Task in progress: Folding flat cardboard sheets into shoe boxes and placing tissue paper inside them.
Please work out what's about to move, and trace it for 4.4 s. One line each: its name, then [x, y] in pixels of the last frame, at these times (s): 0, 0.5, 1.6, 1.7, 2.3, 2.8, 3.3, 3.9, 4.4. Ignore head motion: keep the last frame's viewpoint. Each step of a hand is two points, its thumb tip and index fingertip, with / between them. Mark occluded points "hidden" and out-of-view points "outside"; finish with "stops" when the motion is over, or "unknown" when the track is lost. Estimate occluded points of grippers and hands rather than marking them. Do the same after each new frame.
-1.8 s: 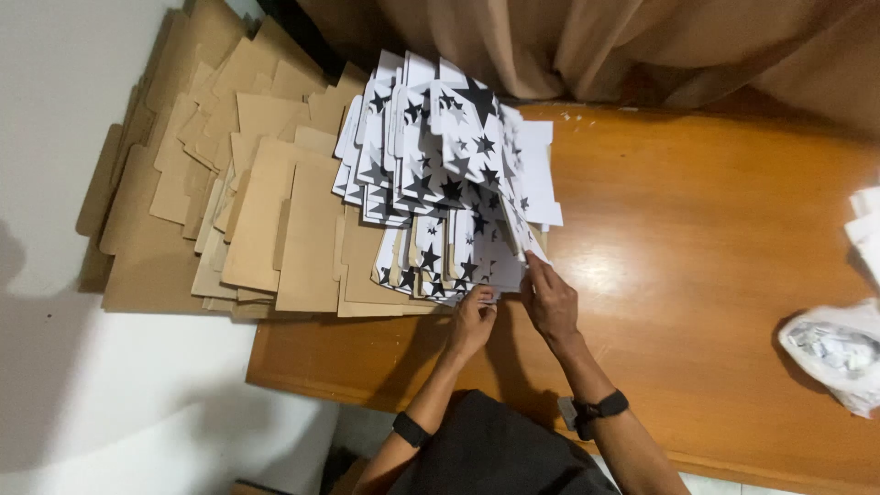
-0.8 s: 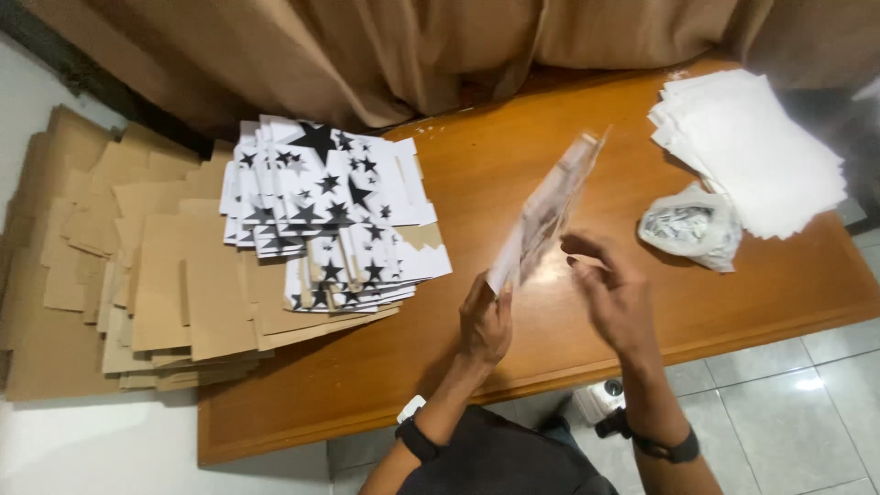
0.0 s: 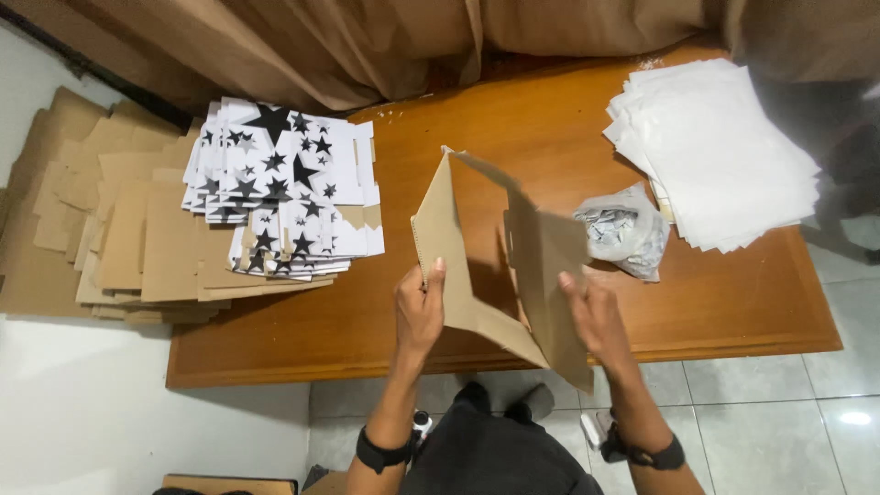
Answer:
star-patterned cardboard shoe box: [502, 268] [480, 238] [495, 203] [496, 205] [507, 209] [510, 217] [493, 234] [464, 232] [475, 242]
left hand: [440, 262]/[434, 288] [391, 238]/[396, 245] [479, 217]/[456, 183] [486, 220]/[466, 181] [500, 246]/[495, 202] [496, 231]/[486, 202] [465, 172]/[464, 169] [397, 225]/[396, 226] [435, 254]/[403, 232]
right hand: [561, 281]/[564, 295] [537, 213]/[528, 215] [473, 278]/[511, 195] [476, 279]/[521, 199] [488, 265]/[527, 210] [486, 287]/[523, 220] [514, 297]/[521, 226] [562, 204]/[540, 212] [517, 257]/[519, 218]

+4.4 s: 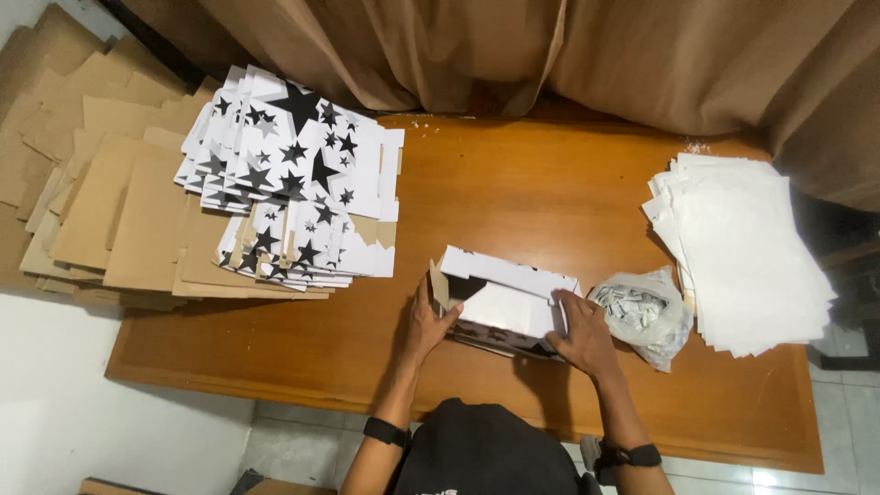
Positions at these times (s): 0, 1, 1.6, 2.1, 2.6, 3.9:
star-patterned cardboard shoe box: [506, 302] [513, 306] [510, 305] [511, 306] [515, 309] [528, 257]
left hand: [458, 303]/[428, 271] [449, 337]/[451, 299] [474, 327]/[465, 287] [474, 329]/[474, 298] [470, 336]/[482, 309] [482, 299]/[439, 272]
right hand: [550, 333]/[560, 291] [601, 310]/[594, 286] [541, 335]/[551, 298] [531, 352]/[544, 318] [535, 343]/[548, 319] [559, 304]/[604, 291]

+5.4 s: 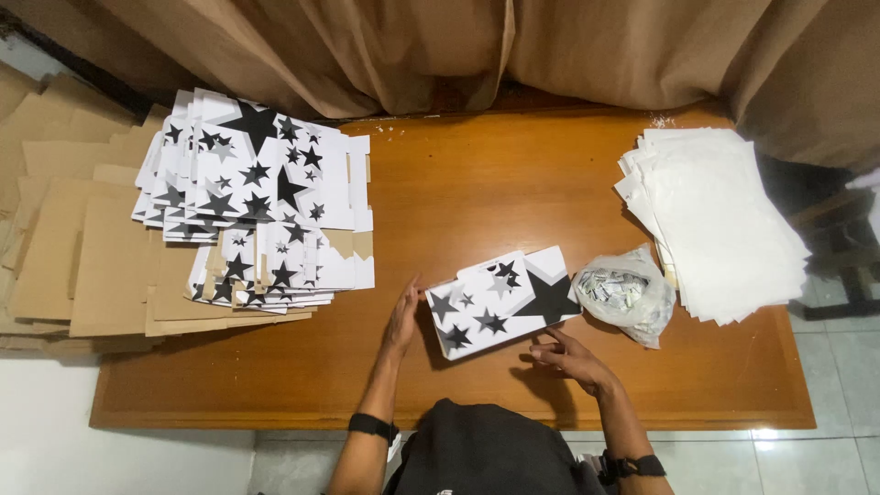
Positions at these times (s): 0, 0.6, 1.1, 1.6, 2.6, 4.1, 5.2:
star-patterned cardboard shoe box: [502, 302] [472, 293] [470, 299] [461, 315] [458, 293] [462, 288] [469, 261]
left hand: [411, 289]/[417, 275] [422, 338]/[440, 351] [396, 308]/[388, 300] [397, 348]/[385, 335] [404, 303]/[389, 285] [426, 339]/[400, 318] [745, 314]/[742, 295]
right hand: [539, 355]/[542, 330] [521, 308]/[545, 268] [525, 322]/[545, 300] [523, 310]/[536, 313] [503, 297]/[513, 264] [527, 322]/[548, 289] [744, 324]/[750, 288]

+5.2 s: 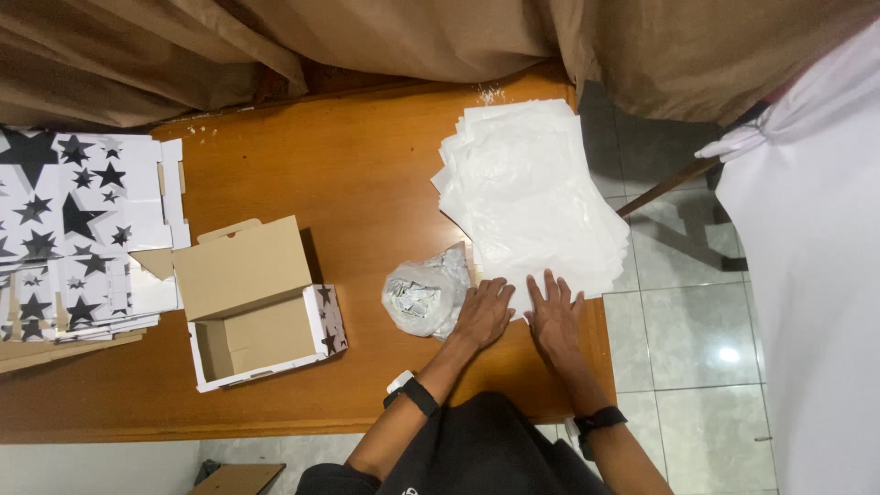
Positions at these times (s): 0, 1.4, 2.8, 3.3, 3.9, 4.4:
white tissue paper sheet: [533, 199] [480, 273] [233, 344] [278, 324] [269, 325] [249, 334]
left hand: [511, 311]/[511, 290] [402, 347]/[392, 302] [49, 372]/[60, 382] [152, 323]/[149, 333] [134, 331]/[132, 334] [166, 366]/[163, 350]
right hand: [526, 317]/[532, 278] [480, 338]/[460, 324] [237, 316]/[244, 307] [294, 284]/[310, 283] [274, 281]/[295, 268] [220, 341]/[226, 309]

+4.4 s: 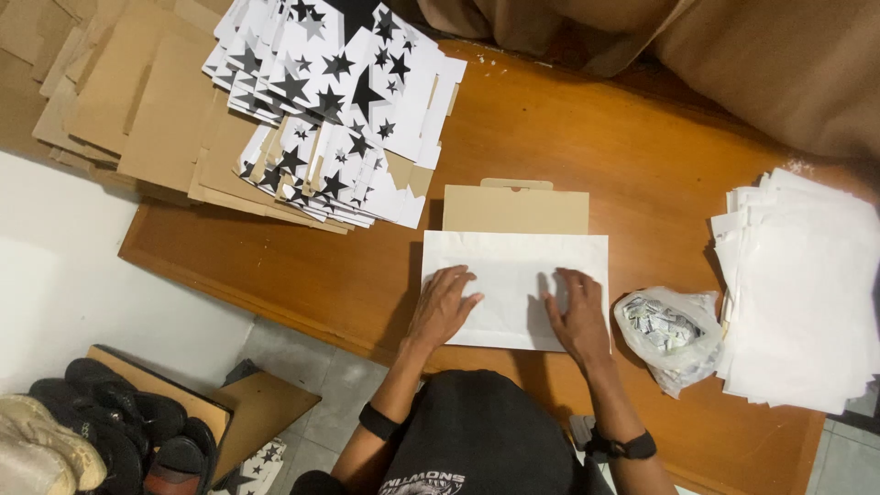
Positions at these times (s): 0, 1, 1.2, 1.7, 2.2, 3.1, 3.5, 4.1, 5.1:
small silica gel packet: hidden hidden hidden hidden hidden hidden hidden [689, 335] [458, 271]
left hand: [479, 295]/[471, 275] [483, 313]/[485, 270] [483, 317]/[488, 268] [476, 318]/[490, 262] [524, 297]/[522, 269] [667, 335]/[669, 326] [666, 334]/[668, 334] [705, 345]/[707, 332] [463, 277]/[462, 260]
right hand: [549, 295]/[564, 267] [520, 314]/[517, 275] [524, 314]/[519, 271] [531, 299]/[527, 271] [544, 315]/[547, 284] [688, 349]/[683, 327] [696, 347]/[689, 335] [732, 352]/[729, 342] [538, 296]/[538, 278]

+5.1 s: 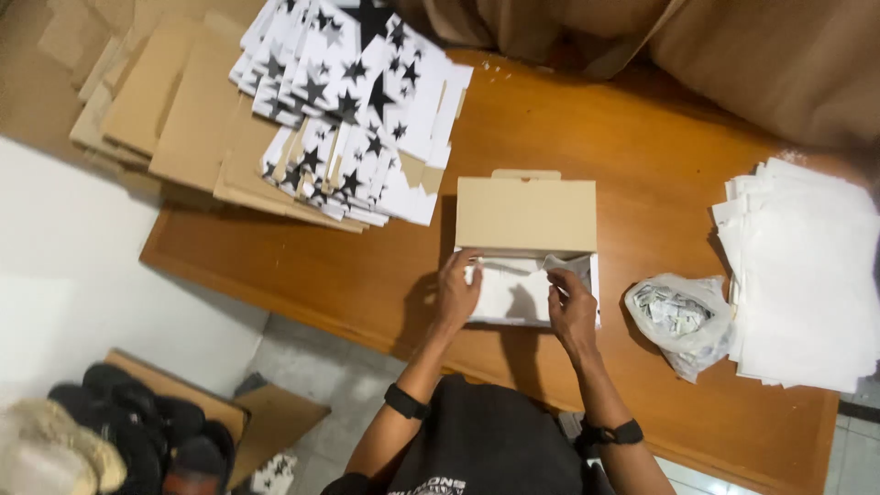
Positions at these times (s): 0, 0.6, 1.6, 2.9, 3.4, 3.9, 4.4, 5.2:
star-patterned cardboard shoe box: [525, 247] [523, 250] [520, 284] [521, 281] [521, 282] [522, 285] [521, 286] [509, 280]
small silica gel packet: [474, 264] hidden [483, 309] hidden hidden hidden hidden hidden
left hand: [480, 268]/[479, 251] [467, 229]/[443, 206] [441, 271]/[445, 260] [501, 320]/[510, 304] [502, 325]/[511, 315] [509, 327]/[515, 312] [508, 324]/[513, 313] [515, 343]/[511, 335]
right hand: [552, 285]/[552, 268] [580, 239]/[599, 228] [614, 271]/[599, 268] [535, 328]/[578, 284] [526, 329]/[515, 312] [526, 338]/[516, 318] [523, 330]/[517, 319] [580, 267]/[597, 249]

